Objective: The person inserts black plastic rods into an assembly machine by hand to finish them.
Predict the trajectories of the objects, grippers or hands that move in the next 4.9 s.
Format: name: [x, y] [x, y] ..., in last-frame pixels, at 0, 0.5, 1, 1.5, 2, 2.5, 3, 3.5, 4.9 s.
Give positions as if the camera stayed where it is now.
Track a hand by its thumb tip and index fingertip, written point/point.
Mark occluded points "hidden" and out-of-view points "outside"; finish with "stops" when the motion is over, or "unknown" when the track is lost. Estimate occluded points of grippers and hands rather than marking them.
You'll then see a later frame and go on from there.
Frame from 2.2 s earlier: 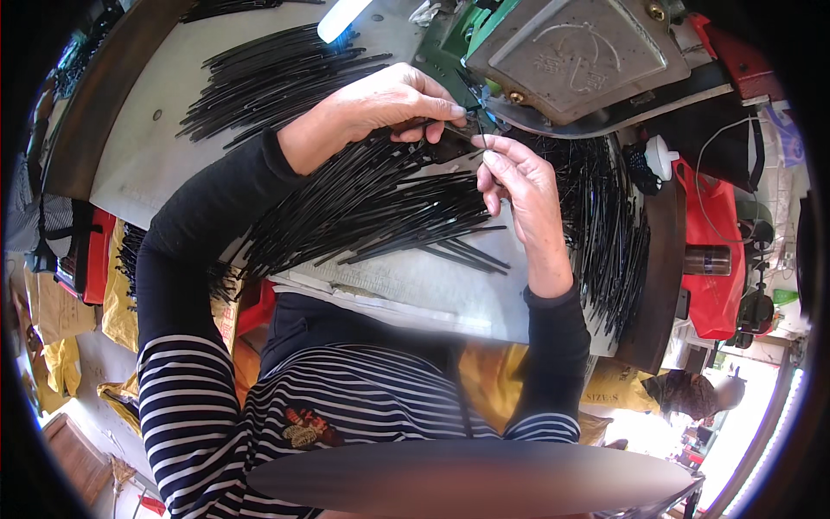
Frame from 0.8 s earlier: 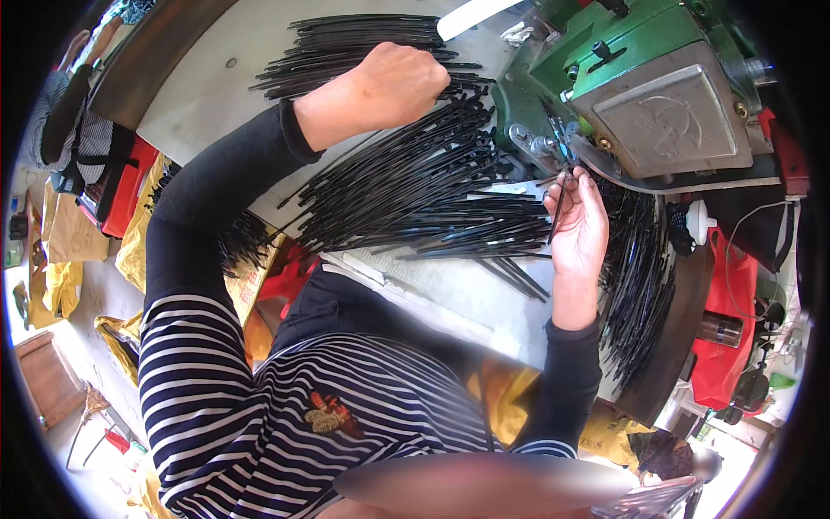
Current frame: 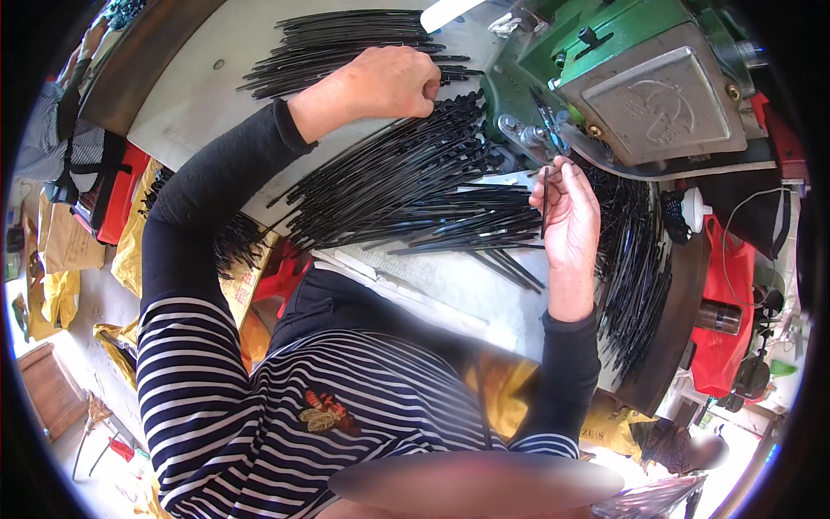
black folding rib assembly: [545, 201] [539, 207] [530, 229] [510, 220] [521, 217] [525, 224] [531, 213] [549, 176] [561, 159]
thin black rod: hidden hidden hidden [428, 172] [442, 169] [445, 146] [460, 165] [489, 148] [529, 124]
left hand: [422, 101]/[420, 91] [423, 108]/[423, 98] [431, 101]/[429, 90] [525, 134]/[522, 125] [541, 137]/[539, 128] [540, 132]/[523, 136] [536, 151]/[518, 151] [523, 158]/[503, 160] [532, 117]/[512, 127]
right hand: [572, 170]/[557, 161] [565, 170]/[548, 162] [539, 178]/[523, 171] [515, 178]/[503, 160] [530, 172]/[515, 156] [528, 170]/[508, 156] [507, 187]/[489, 191] [565, 167]/[549, 156] [588, 162]/[572, 150]

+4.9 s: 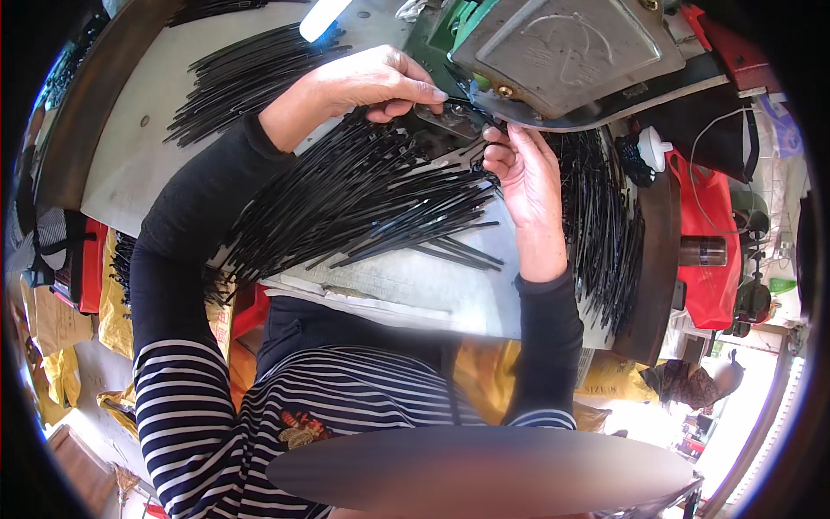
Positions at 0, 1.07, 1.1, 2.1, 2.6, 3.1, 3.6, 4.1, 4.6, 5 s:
black folding rib assembly: [490, 130] [455, 136] [455, 139] [442, 194] [451, 199] [446, 199] [452, 198] [448, 198] [452, 200] [460, 201]
thin black rod: [447, 103] [438, 128] [442, 134] [445, 194] [455, 198] [450, 199] [455, 198] [450, 198] [456, 199] [471, 210]
thin black rod: hidden hidden hidden [269, 166] hidden hidden hidden hidden hidden [381, 194]
left hand: [447, 96]/[433, 110] [438, 130]/[423, 141] [437, 136]/[423, 148] [348, 85]/[343, 82] [434, 102]/[438, 99] [441, 107]/[450, 102] [459, 108]/[463, 100] [457, 105]/[461, 102] [461, 105]/[442, 122] [458, 113]/[454, 127]
right hand: [521, 126]/[502, 117] [482, 146]/[485, 137] [465, 153]/[474, 142] [437, 181]/[428, 170] [447, 179]/[439, 156] [446, 175]/[438, 153] [460, 159]/[452, 144] [456, 156]/[447, 144] [460, 154]/[452, 152] [466, 148]/[460, 146]

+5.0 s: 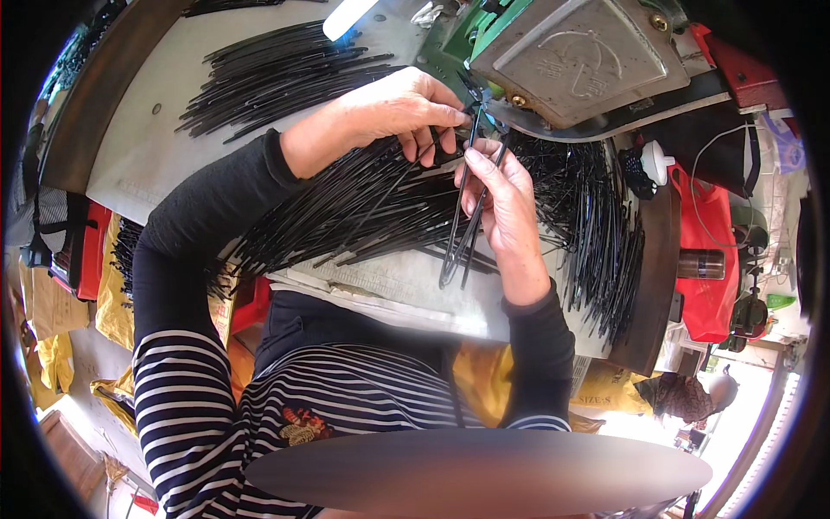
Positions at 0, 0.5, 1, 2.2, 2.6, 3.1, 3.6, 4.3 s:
black folding rib assembly: [467, 205] [470, 202] [457, 204] [467, 206] [503, 235] [603, 258] hidden hidden
thin black rod: [477, 214] [482, 212] [471, 214] [469, 210] [504, 238] [603, 258] hidden hidden
left hand: [469, 119]/[464, 133] [475, 115]/[459, 138] [472, 120]/[454, 144] [459, 121]/[446, 130] [463, 140]/[455, 153] [463, 141]/[453, 150] [445, 144]/[435, 155] [446, 162]/[438, 156]
right hand: [475, 153]/[469, 152] [479, 147]/[473, 147] [469, 142]/[462, 143] [470, 137]/[454, 161] [501, 196]/[472, 197] [613, 239]/[630, 226] [565, 196]/[571, 198] [572, 179]/[571, 177]

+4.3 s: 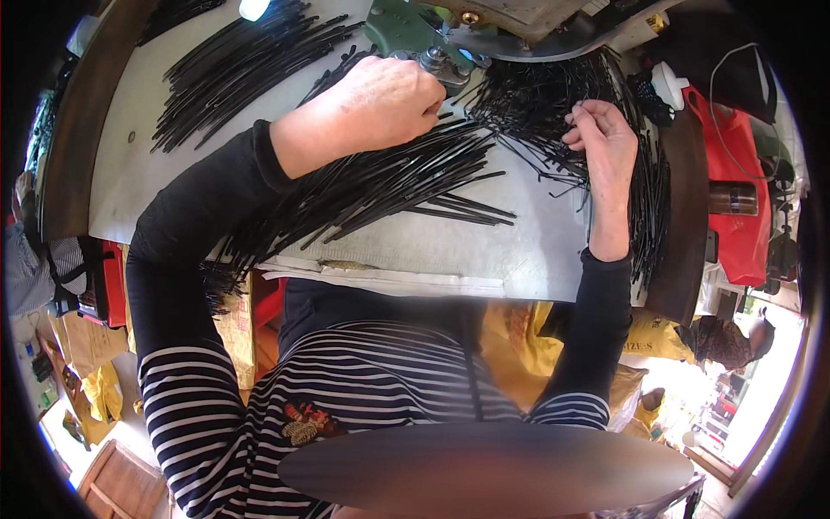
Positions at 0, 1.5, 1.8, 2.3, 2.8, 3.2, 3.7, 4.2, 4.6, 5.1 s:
black hinged wire rib: [571, 125] [476, 127] [451, 100] [444, 98] [471, 95] [463, 96] [462, 94] [461, 85] [462, 77] [462, 76]
black rod with joint tip: hidden [407, 95] [414, 98] [396, 99] [411, 96] [410, 87] [412, 81] [412, 75] [409, 67] [410, 64]
left hand: [426, 111]/[417, 107] [398, 105]/[411, 90] [399, 94]/[412, 100] [394, 100]/[378, 112] [417, 95]/[410, 101] [414, 89]/[410, 97] [412, 87]/[407, 92] [410, 81]/[407, 90] [407, 72]/[404, 80] [408, 71]/[404, 78]
right hand: [577, 109]/[575, 107] [492, 134]/[488, 132] [462, 115]/[457, 106] [461, 102]/[449, 91] [476, 109]/[463, 92] [470, 111]/[458, 96] [470, 111]/[459, 94] [470, 108]/[460, 88] [468, 99]/[463, 79] [469, 97]/[464, 79]

